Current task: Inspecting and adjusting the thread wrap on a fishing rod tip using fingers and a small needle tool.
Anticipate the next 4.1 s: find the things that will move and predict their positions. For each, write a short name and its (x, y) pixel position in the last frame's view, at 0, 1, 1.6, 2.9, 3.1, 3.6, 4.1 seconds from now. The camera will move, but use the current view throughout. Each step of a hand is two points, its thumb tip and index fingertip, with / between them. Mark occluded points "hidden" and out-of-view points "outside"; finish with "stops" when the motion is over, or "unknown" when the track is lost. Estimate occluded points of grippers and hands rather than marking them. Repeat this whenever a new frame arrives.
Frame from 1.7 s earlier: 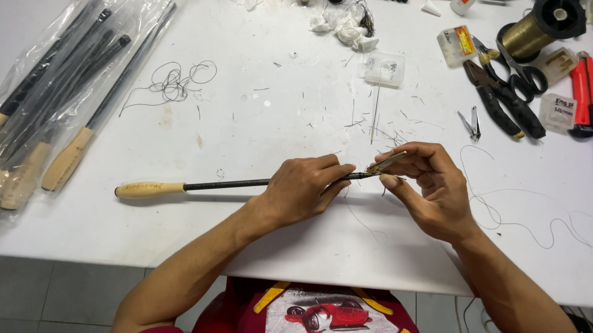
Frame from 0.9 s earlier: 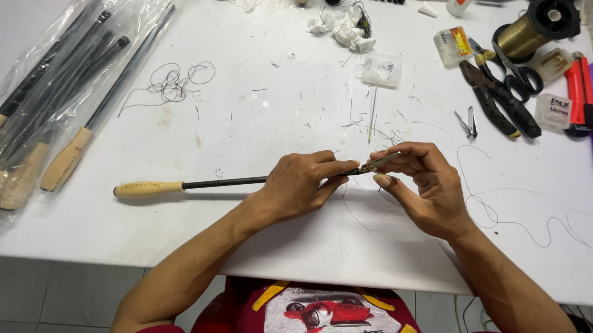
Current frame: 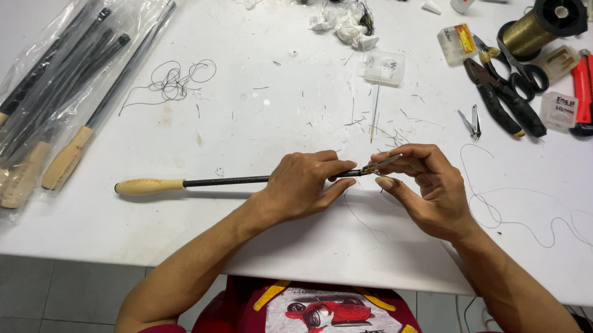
black telescopic fishing rod with wooden handle: (258, 179) (258, 179) (259, 176) (252, 211) (277, 226) (299, 234) (299, 220)
gold nail clipper: (382, 165) (384, 169) (435, 134) (429, 95) stops
fine wrapping thread: (359, 219) (359, 219) (359, 219) (359, 219) (369, 206) (396, 174) (408, 178)
left hand: (350, 180)/(355, 165) (359, 179)/(352, 169) (347, 178)/(343, 172) (346, 175)/(346, 171) (348, 183)/(345, 176) (373, 181)/(363, 171) (358, 175)/(349, 159)
right hand: (382, 182)/(392, 155) (385, 180)/(391, 161) (432, 123)/(436, 136) (410, 142)/(400, 136) (405, 187)/(364, 149) (425, 188)/(411, 184) (437, 185)/(433, 189)

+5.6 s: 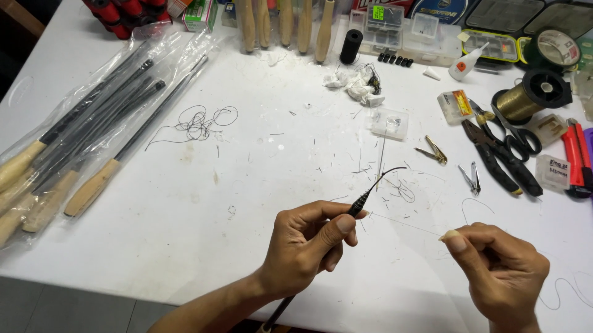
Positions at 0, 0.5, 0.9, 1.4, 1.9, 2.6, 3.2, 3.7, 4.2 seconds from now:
left hand: (347, 220)/(363, 216) (355, 226)/(356, 225) (352, 225)/(355, 224) (349, 223)/(365, 224) (348, 219)/(357, 226) (348, 220)/(357, 216) (359, 229)/(342, 221) (362, 229)/(349, 220) (359, 222)/(355, 225)

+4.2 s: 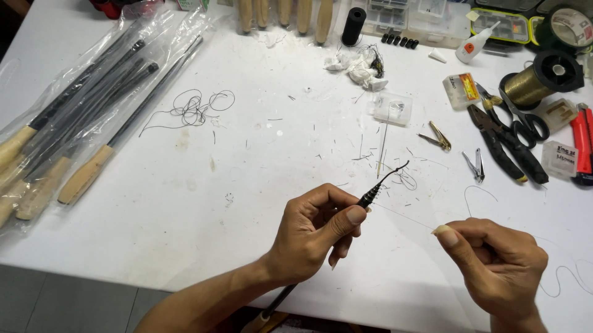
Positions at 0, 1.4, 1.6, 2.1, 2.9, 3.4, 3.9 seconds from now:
black telescopic fishing rod with wooden handle: (309, 265) (315, 274) (318, 275) (317, 275) (316, 270) (304, 263) (302, 260)
long thin metal needle tool: (383, 145) (383, 145) (383, 145) (383, 145) (383, 145) (383, 145) (388, 132)
left hand: (359, 213)/(355, 216) (383, 231)/(386, 227) (398, 234)/(395, 227) (402, 229)/(398, 231) (394, 215)/(393, 217) (369, 207)/(367, 215) (364, 203)/(361, 210)
right hand: (444, 231)/(446, 233) (437, 238)/(437, 241) (437, 239)/(437, 242) (441, 239)/(440, 239) (431, 231)/(430, 237) (410, 153)/(414, 153) (383, 134)/(391, 149)

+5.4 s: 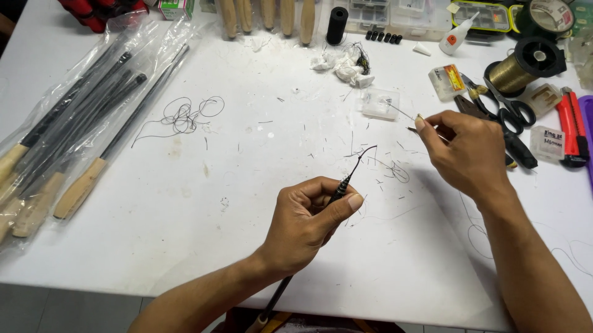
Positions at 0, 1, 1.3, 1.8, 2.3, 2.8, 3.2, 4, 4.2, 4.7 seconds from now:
long thin metal needle tool: (415, 120) (398, 232) (399, 230) (402, 228) (436, 149) (434, 148) (433, 149) (441, 147) (441, 148) (442, 136)
right hand: (420, 122)/(425, 130) (410, 227)/(416, 233) (411, 226)/(418, 232) (413, 225)/(419, 231) (439, 155)/(442, 159) (437, 150)/(437, 158) (433, 153)/(433, 159) (436, 153)/(436, 162) (435, 155)/(435, 162) (436, 142)/(436, 150)

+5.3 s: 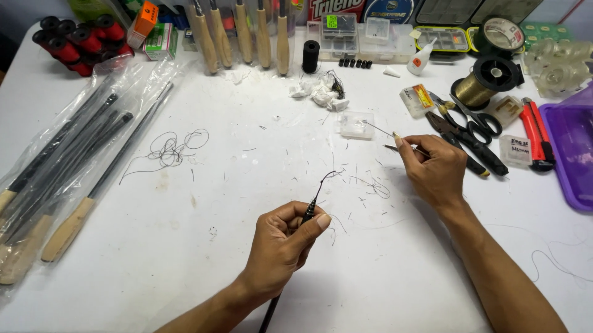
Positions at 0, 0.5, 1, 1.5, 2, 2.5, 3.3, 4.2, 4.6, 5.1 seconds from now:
black telescopic fishing rod with wooden handle: (284, 275) (285, 273) (285, 273) (285, 275) (283, 280) (283, 280) (289, 278) (295, 277) (293, 282) (293, 283)
long thin metal needle tool: (396, 138) (395, 137) (394, 138) (395, 136) (417, 162) (408, 183) (426, 188) (435, 230) (407, 242) (403, 241)
left hand: (325, 217)/(323, 227) (326, 217)/(324, 228) (328, 218)/(327, 228) (328, 218)/(327, 229) (330, 221)/(327, 232) (333, 222)/(333, 216) (310, 237)/(322, 200) (332, 236)/(318, 199) stops
right hand: (400, 139)/(403, 146) (401, 138)/(405, 143) (398, 140)/(401, 145) (403, 138)/(406, 145) (424, 163)/(427, 164) (415, 185)/(420, 188) (433, 188)/(439, 192) (441, 232)/(450, 227) (415, 243)/(423, 238) (412, 242)/(419, 239)

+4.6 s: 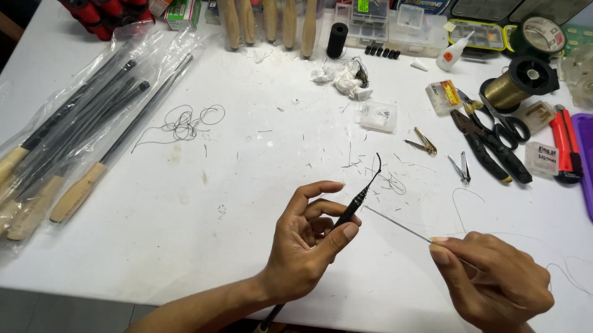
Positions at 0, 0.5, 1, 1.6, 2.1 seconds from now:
long thin metal needle tool: (429, 241) (425, 240) (423, 240) (424, 239) (456, 193)
left hand: (353, 229)/(341, 190) (354, 229)/(342, 191) (355, 229)/(343, 191) (353, 228)/(340, 190) (340, 211)/(336, 184)
right hand: (438, 243)/(447, 239) (434, 242)/(442, 240) (429, 241)/(437, 239) (430, 239)/(440, 239) (466, 198)/(470, 202)

